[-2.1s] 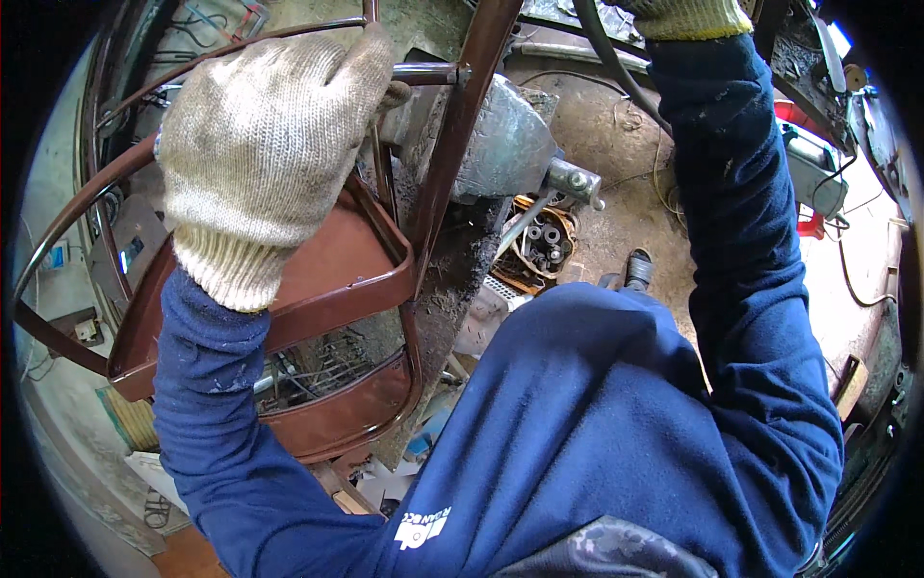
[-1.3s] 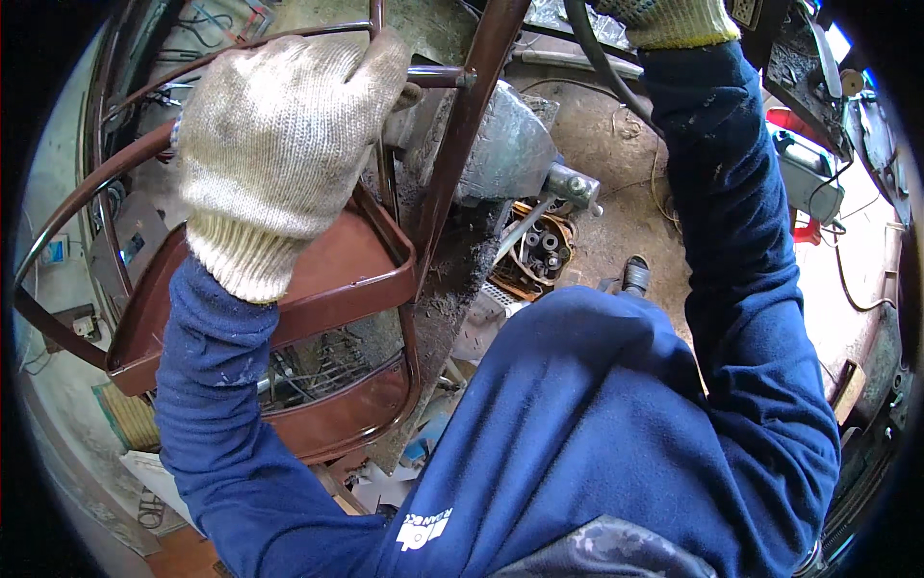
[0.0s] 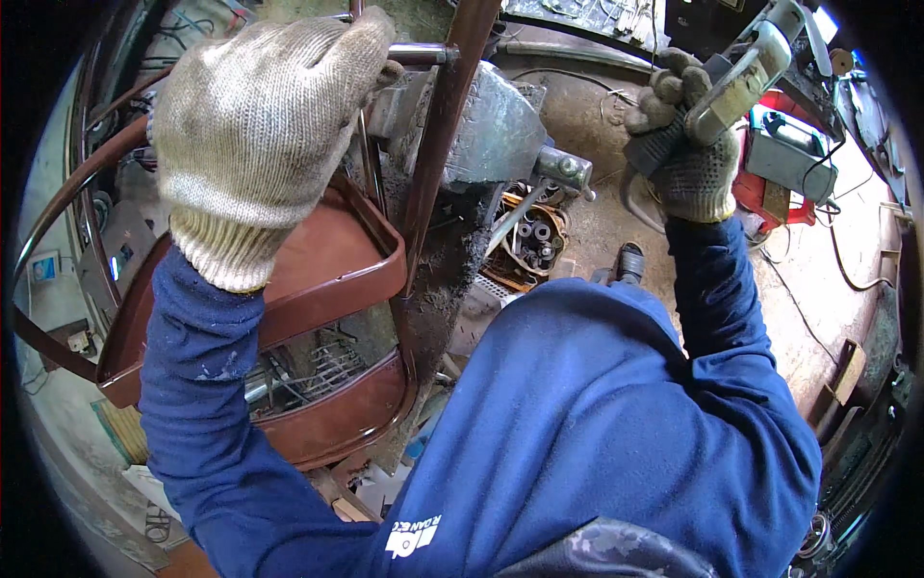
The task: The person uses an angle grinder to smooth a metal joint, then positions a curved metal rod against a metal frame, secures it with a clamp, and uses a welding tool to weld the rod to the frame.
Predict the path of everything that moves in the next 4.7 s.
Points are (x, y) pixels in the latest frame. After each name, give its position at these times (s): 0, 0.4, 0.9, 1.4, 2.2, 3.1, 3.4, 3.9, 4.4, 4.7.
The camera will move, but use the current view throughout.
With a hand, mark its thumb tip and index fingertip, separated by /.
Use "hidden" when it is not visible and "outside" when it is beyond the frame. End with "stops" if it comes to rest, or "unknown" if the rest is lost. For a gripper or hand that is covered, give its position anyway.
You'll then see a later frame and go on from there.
welding electrode holder with rod: (736, 87) (644, 62) (533, 32) (549, 9) (524, 19) (513, 34) (720, 119) (622, 179) (570, 166) (566, 166)
left hand: (335, 85)/(397, 17) (333, 81)/(391, 12) (345, 79)/(375, 28) (354, 77)/(379, 21) (330, 100)/(380, 28) (343, 80)/(373, 30) (329, 87)/(381, 22) (321, 79)/(385, 12) (323, 82)/(375, 18) (328, 76)/(377, 15)
right hand: (706, 86)/(662, 54) (607, 60)/(579, 43) (495, 57)/(492, 36) (494, 51)/(485, 27) (468, 72)/(463, 48) (502, 54)/(490, 34) (620, 140)/(621, 107) (566, 225)/(580, 174) (556, 213)/(570, 164) (557, 211)/(569, 164)

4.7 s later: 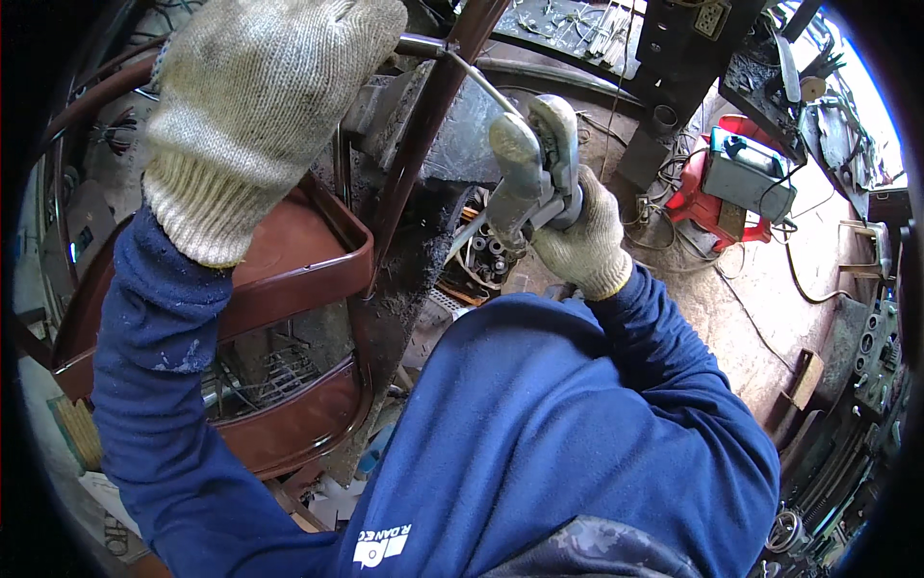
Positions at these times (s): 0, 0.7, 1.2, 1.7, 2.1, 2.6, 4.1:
brown metal folding chair: (267, 277) (267, 282) (271, 276) (270, 277) (267, 279) (271, 280) (333, 228)
welding electrode holder with rod: (534, 173) (563, 177) (594, 66) (608, 163) (556, 181) (546, 167) (662, 200)
left hand: (323, 59)/(385, 4) (335, 59)/(389, 6) (335, 56)/outside (330, 51)/outside (316, 60)/outside (322, 56)/outside (348, 70)/(330, 57)
right hand: (523, 216)/(538, 171) (524, 217)/(540, 179) (558, 83)/(551, 51) (552, 215)/(566, 168) (527, 226)/(542, 180) (531, 218)/(544, 172) (600, 216)/(619, 165)

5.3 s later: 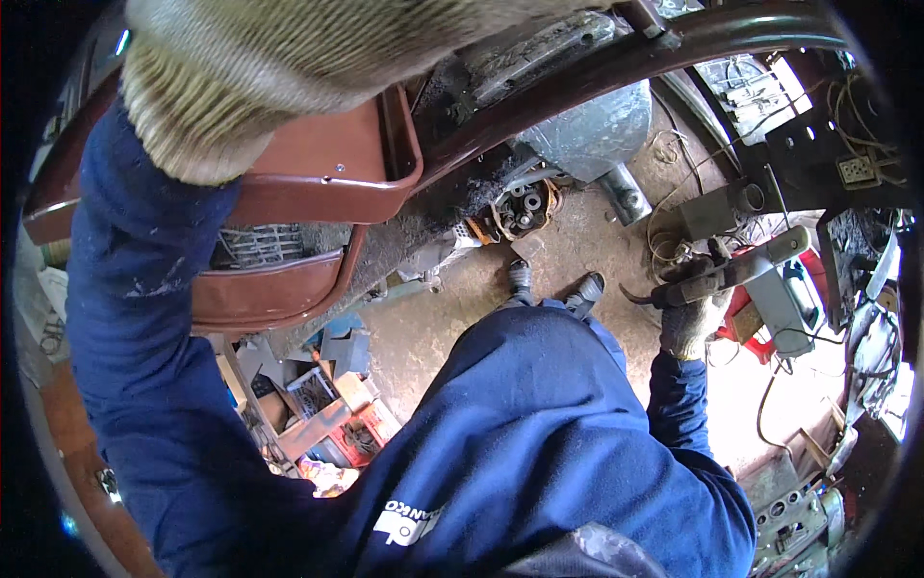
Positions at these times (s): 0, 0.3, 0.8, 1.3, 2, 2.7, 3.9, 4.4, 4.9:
brown metal folding chair: (289, 181) (187, 150) (258, 100) stops
welding electrode holder with rod: (733, 272) (736, 225) (744, 205) (709, 262) (645, 340) (628, 364) (606, 387) (607, 373) (616, 354)
left hand: outside outside (463, 299)/(458, 295) (311, 316)/(313, 312) (305, 325)/(317, 318) (348, 353)/(338, 326) (363, 333)/(360, 313) (366, 328)/(366, 314) (372, 329)/(369, 312)
right hand: (704, 272)/(714, 244) (712, 243)/(715, 214) (732, 211)/(718, 209) (702, 259)/(693, 267) (606, 353)/(613, 352) (592, 376)/(596, 371) (582, 383)/(586, 386) (584, 372)/(587, 374) (590, 363)/(599, 362)

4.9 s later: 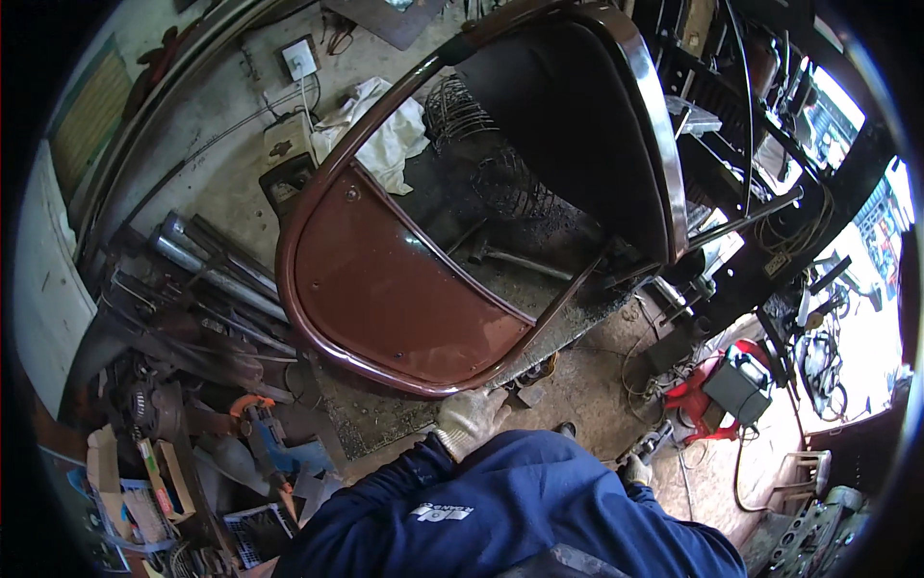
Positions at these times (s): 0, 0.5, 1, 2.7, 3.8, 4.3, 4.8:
brown metal folding chair: (541, 166) (541, 166) (541, 166) (549, 192) (524, 284) (524, 284) (447, 281)
welding electrode holder with rod: (650, 441) (650, 445) (650, 444) (660, 421) (655, 428) (657, 440) (654, 466)
left hand: (507, 411)/(501, 396) (507, 412)/(501, 394) (508, 411)/(502, 395) (353, 86)/(366, 73) (452, 394)/(451, 385) (414, 398)/(418, 381) (370, 367)/(342, 339)
right hand: (631, 454)/(635, 454) (631, 460)/(636, 458) (631, 460)/(636, 459) (647, 429)/(647, 435) (641, 441)/(645, 444) (641, 456)/(646, 455) (636, 478)/(642, 480)

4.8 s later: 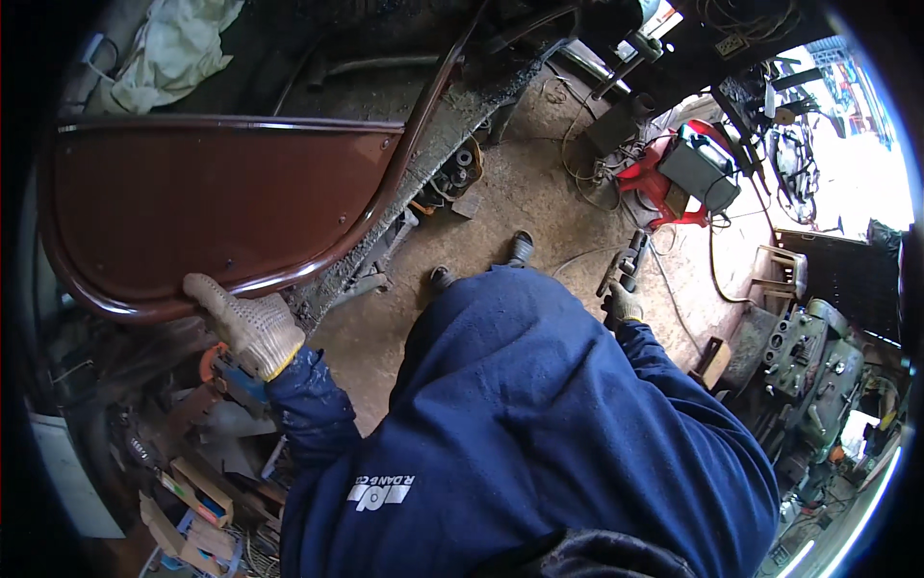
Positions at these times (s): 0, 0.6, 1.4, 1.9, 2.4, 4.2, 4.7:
brown metal folding chair: (274, 130) outside (328, 108) (326, 120) (337, 123) (324, 143) (323, 145)
welding electrode holder with rod: (627, 266) (635, 224) (622, 221) (621, 204) (616, 196) (480, 187) (497, 189)
left hand: (239, 279)/(193, 272) (158, 277)/(169, 281) (148, 271)/(155, 278) (160, 272)/(155, 276) (154, 272)/(157, 281) (169, 261)/(160, 256) (171, 259)/(161, 256)
right hand: (609, 281)/(616, 283) (623, 238)/(626, 241) (612, 235)/(616, 238) (612, 219)/(614, 221) (616, 219)/(617, 214) (501, 211)/(513, 194) (516, 214)/(520, 203)

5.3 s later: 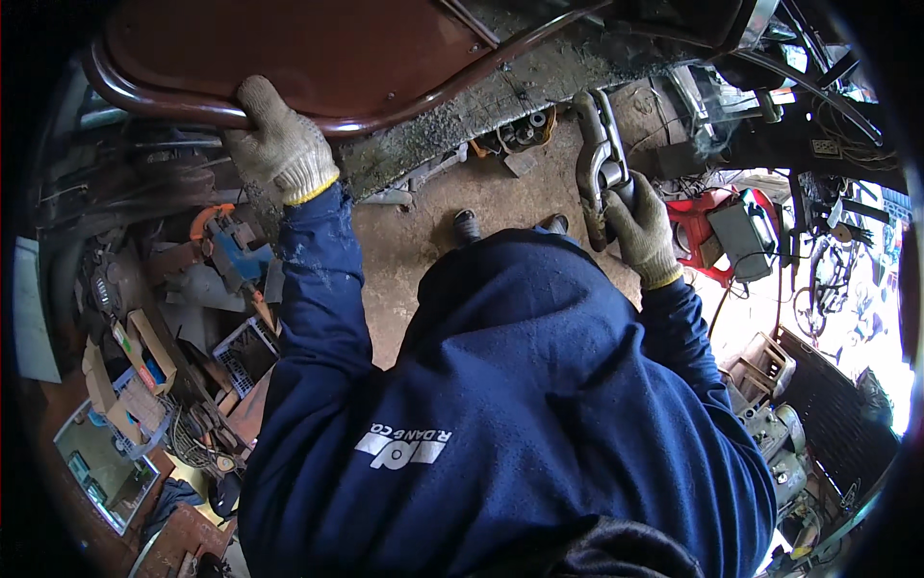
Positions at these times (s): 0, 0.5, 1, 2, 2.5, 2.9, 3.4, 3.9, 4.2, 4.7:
brown metal folding chair: (448, 36) outside hidden outside outside outside outside outside outside outside
welding electrode holder with rod: (601, 162) (615, 168) (748, 210) (801, 197) (848, 155) (803, 185) (773, 177) (749, 124) (752, 120) (776, 169)
left hand: (252, 81)/(258, 94) (255, 100)/(239, 101) (604, 78)/(595, 48) unknown
right hand: (605, 195)/(611, 178) (620, 210)/(632, 185) (723, 208)/(735, 203) (790, 187)/(784, 168) (861, 162)/(864, 142) (792, 178)/(789, 160) (755, 165)/(762, 155) (736, 141)/(752, 130) (739, 139)/(756, 127) (758, 159)/(763, 138)

